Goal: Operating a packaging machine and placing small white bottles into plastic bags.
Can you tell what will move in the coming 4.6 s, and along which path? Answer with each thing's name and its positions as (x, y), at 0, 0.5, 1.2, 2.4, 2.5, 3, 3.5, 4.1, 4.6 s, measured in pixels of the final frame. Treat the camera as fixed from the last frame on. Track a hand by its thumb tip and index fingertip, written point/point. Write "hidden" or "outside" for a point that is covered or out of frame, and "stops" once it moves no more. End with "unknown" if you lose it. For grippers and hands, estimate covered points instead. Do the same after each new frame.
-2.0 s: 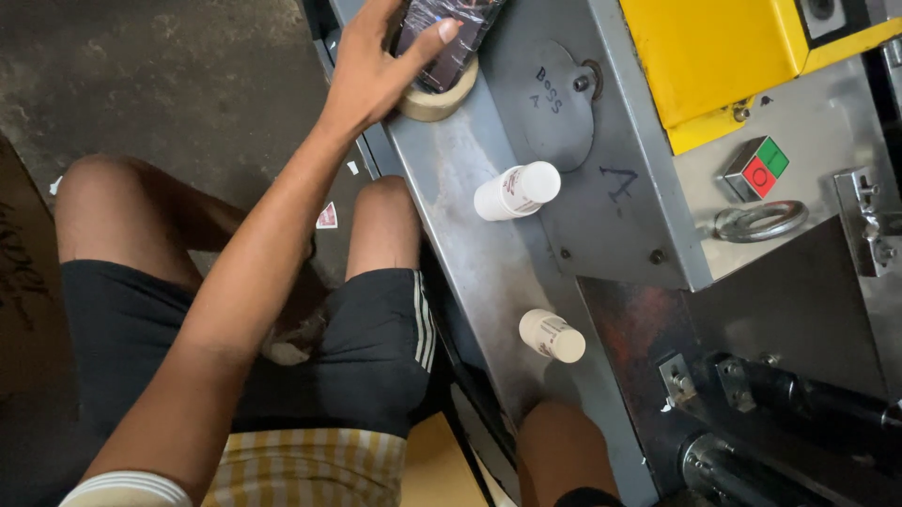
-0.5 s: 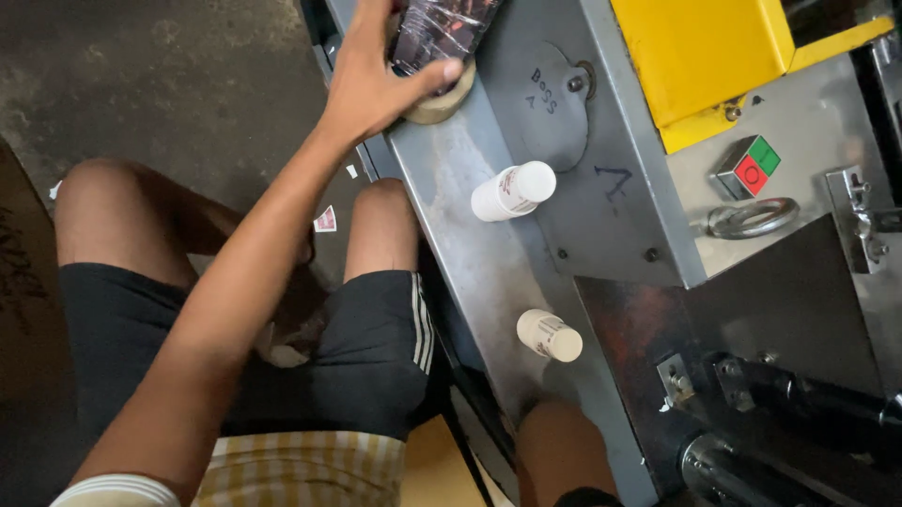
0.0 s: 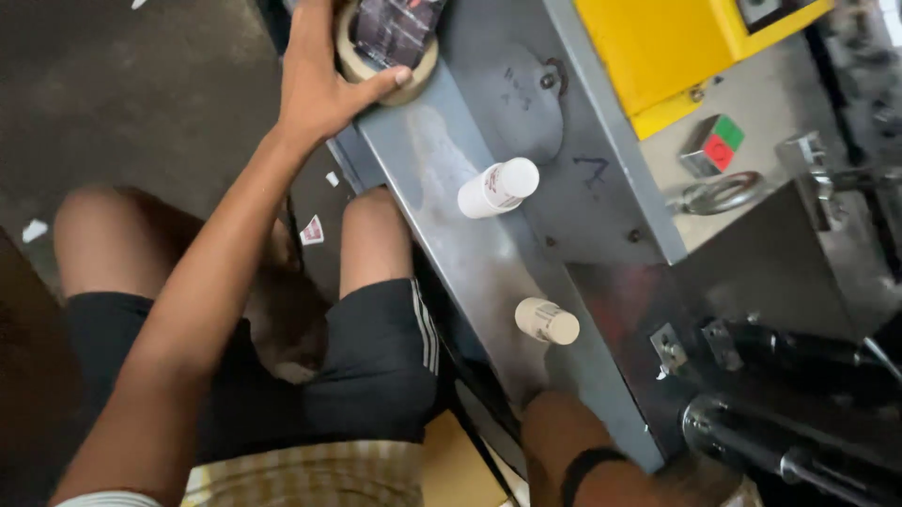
plastic-wrapped phone: (397, 25) (371, 72) stops
short stack of white paper cups: (547, 321) (547, 321) (547, 321) hidden hidden hidden (594, 315) (615, 311) (615, 311)
tall stack of white paper cups: hidden outside hidden (586, 294) (576, 277) (675, 317) (517, 288) (540, 288) (540, 288)
left hand: (406, 83)/outside (338, 129)/(298, 72) (370, 149)/(368, 122) (515, 297)/(495, 252) (505, 288)/(482, 246) (505, 311)/(472, 258) (508, 311)/(487, 270) (480, 332)/(482, 321) (508, 316)/(508, 304)

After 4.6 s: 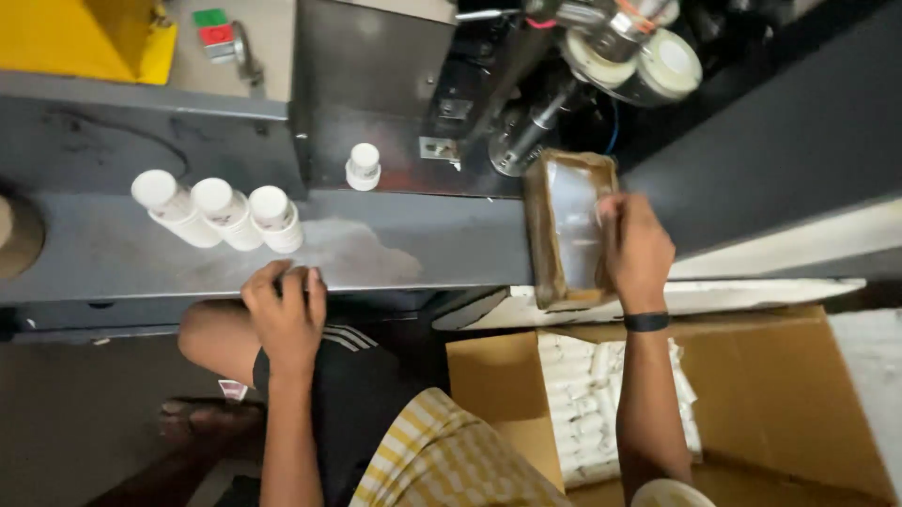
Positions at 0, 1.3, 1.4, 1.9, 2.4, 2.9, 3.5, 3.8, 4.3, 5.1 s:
tall stack of white paper cups: (276, 220) (276, 220) (276, 220) (307, 229) (270, 280) (239, 289) (81, 366) stops
clear plastic bag: (578, 225) (305, 319) (271, 352) (139, 430) (184, 412) (184, 419) (153, 467) (166, 475) (174, 382) (143, 391)
left hand: (316, 274)/(302, 270) (287, 383)/(298, 369) (239, 404)/(262, 392) (176, 439)/(188, 453) (182, 431)/(197, 445) (183, 431)/(200, 443) (183, 453)/(180, 444) (164, 487)/(118, 475) (186, 465)/(198, 446) (92, 432)/(16, 476)
right hand: (607, 207)/(617, 205) (334, 277)/(350, 246) (309, 277)/(327, 226) (298, 263)/(321, 196) (291, 289)/(294, 245) (287, 283)/(285, 239) (243, 348)/(236, 300) (208, 469)/(194, 443) (173, 345)/(184, 342) (200, 424)/(202, 404)

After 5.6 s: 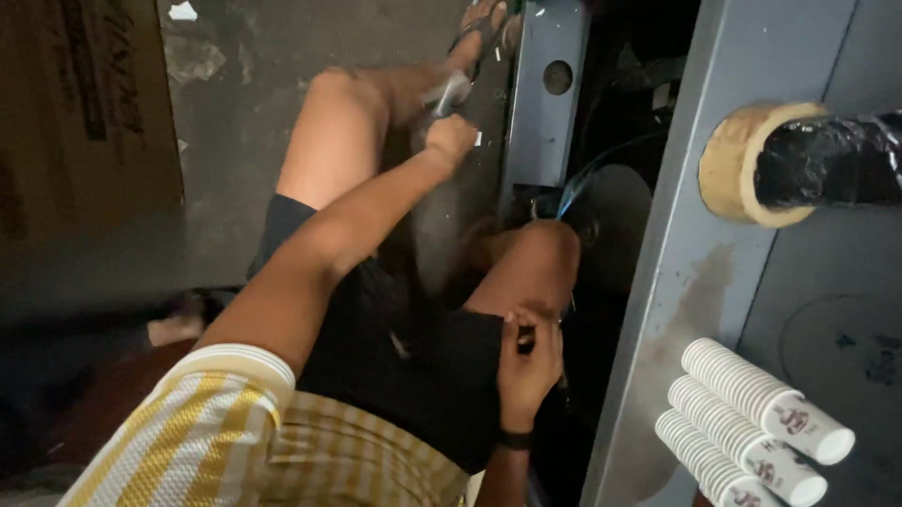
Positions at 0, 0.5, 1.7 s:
clear plastic bag: (445, 101) (520, 313) (515, 336)
left hand: (456, 142)/(460, 140) (556, 287)/(552, 254) (492, 382)/(486, 390)
right hand: (510, 314)/(516, 311) (504, 330)/(552, 289) (511, 401)/(497, 400)

